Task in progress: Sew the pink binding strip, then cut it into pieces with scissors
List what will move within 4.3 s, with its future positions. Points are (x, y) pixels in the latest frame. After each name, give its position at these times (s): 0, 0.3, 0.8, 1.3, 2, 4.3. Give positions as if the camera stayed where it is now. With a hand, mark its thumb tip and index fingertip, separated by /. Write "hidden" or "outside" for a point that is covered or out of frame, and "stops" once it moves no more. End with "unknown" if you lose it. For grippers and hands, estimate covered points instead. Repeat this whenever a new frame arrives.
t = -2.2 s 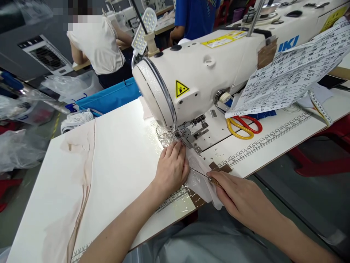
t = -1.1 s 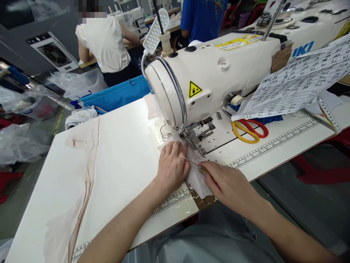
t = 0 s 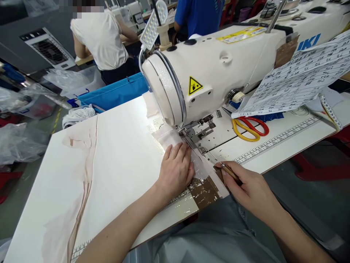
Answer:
wooden-handled awl: (226, 169) (226, 169) (226, 169) (222, 171) (196, 166) hidden
sheer pink fabric piece: (192, 156) (192, 153) (174, 142) (168, 136) (166, 132) (157, 117)
left hand: (192, 162)/(191, 149) (192, 162)/(191, 149) (191, 163)/(192, 150) (191, 162)/(191, 148) (185, 156)/(186, 144) (33, 256)/(47, 243)
right hand: (224, 172)/(216, 169) (225, 171)/(217, 169) (224, 171)/(217, 166) (221, 173)/(212, 166) (195, 164)/(189, 158) unknown

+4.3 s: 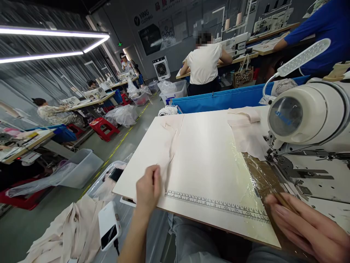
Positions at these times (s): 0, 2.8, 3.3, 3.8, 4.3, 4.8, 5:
sheer pink fabric piece: (164, 159) (300, 236) (301, 226) (309, 216) (310, 207) (305, 202) (303, 202)
left hand: (157, 172)/(160, 171) (288, 191)/(276, 166) (288, 194)/(283, 177) (288, 195)/(284, 179) (288, 194)/(286, 180) (279, 183)/(279, 172) (271, 178)/(279, 173)

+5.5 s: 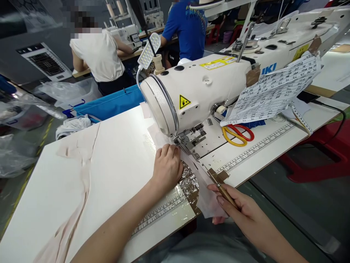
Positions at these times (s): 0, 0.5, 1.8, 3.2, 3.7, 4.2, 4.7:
wooden-handled awl: (222, 190) (230, 202) (224, 222) (191, 160) (190, 159) (190, 158) (247, 213)
sheer pink fabric piece: (197, 174) (199, 180) (200, 184) (185, 165) (183, 163) (181, 164) (208, 179)
left hand: (178, 159)/(180, 149) (182, 161)/(181, 150) (175, 153)/(179, 150) (176, 146)/(174, 150) (176, 146)/(173, 149) (176, 148)/(177, 148) (176, 156)/(183, 153)
right hand: (217, 194)/(206, 186) (226, 204)/(214, 201) (229, 226)/(207, 211) (197, 163)/(190, 158) (195, 162)/(189, 155) (196, 162)/(191, 154) (244, 216)/(241, 224)

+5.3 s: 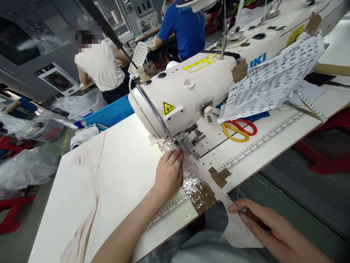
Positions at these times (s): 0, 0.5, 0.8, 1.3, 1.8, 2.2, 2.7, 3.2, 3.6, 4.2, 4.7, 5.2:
wooden-handled awl: (246, 211) (232, 200) (225, 187) (215, 179) (206, 172) (202, 168) (199, 164) (178, 196) (199, 164) (193, 159) stops
sheer pink fabric piece: (210, 183) (211, 190) (210, 183) (206, 186) (200, 190) (197, 190) (192, 186) (181, 185) (185, 174) (182, 172) stops
left hand: (177, 164)/(186, 153) (175, 163)/(184, 152) (175, 158)/(184, 150) (174, 157)/(183, 150) (174, 158)/(182, 150) (177, 162)/(184, 154) (176, 159)/(179, 148) (178, 149)/(178, 153) (173, 151)/(175, 151) stops
right hand: (240, 214)/(229, 209) (224, 204)/(217, 205) (221, 190)/(213, 189) (213, 182)/(205, 182) (205, 174)/(198, 175) (201, 171)/(195, 171) (197, 166)/(191, 166) (185, 197)/(172, 189) (201, 168)/(198, 159) (195, 163)/(190, 157) stops

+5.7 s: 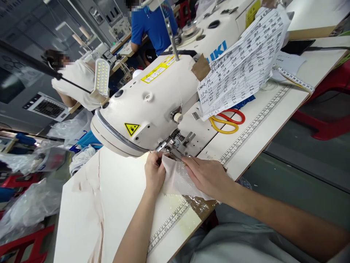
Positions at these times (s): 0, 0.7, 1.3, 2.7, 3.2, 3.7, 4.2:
wooden-handled awl: (183, 163) (212, 193) (217, 192) (203, 184) (194, 178) (193, 182) (222, 179)
sheer pink fabric piece: (177, 179) (194, 190) (198, 190) (199, 188) (191, 182) (186, 180) (193, 179)
left hand: (165, 157)/(166, 159) (167, 166)/(177, 159) (173, 172)/(177, 159) (181, 175)/(180, 160) (177, 171)/(176, 158) (171, 170)/(175, 158) (181, 174)/(180, 161)
right hand: (188, 166)/(182, 160) (223, 193)/(211, 194) (225, 194)/(213, 190) (213, 184)/(201, 179) (202, 180)/(193, 178) (199, 184)/(191, 182) (220, 181)/(213, 181)

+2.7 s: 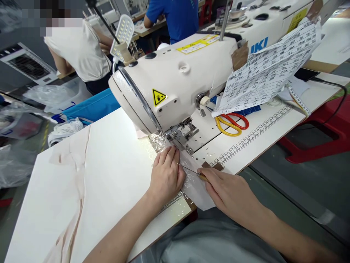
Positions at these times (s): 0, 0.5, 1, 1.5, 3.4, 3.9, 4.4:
wooden-handled awl: (201, 176) (192, 170) (191, 172) (221, 173) hidden (249, 218) (214, 179)
sheer pink fabric piece: (193, 180) (186, 173) (181, 171) (189, 171) (178, 165) (178, 165) (176, 162)
left hand: (180, 164)/(181, 150) (175, 161)/(176, 148) (169, 158)/(176, 147) (179, 164)/(180, 152) unknown
right hand: (211, 177)/(199, 172) (200, 172)/(191, 170) (197, 175)/(189, 172) (219, 175)/(212, 175) unknown

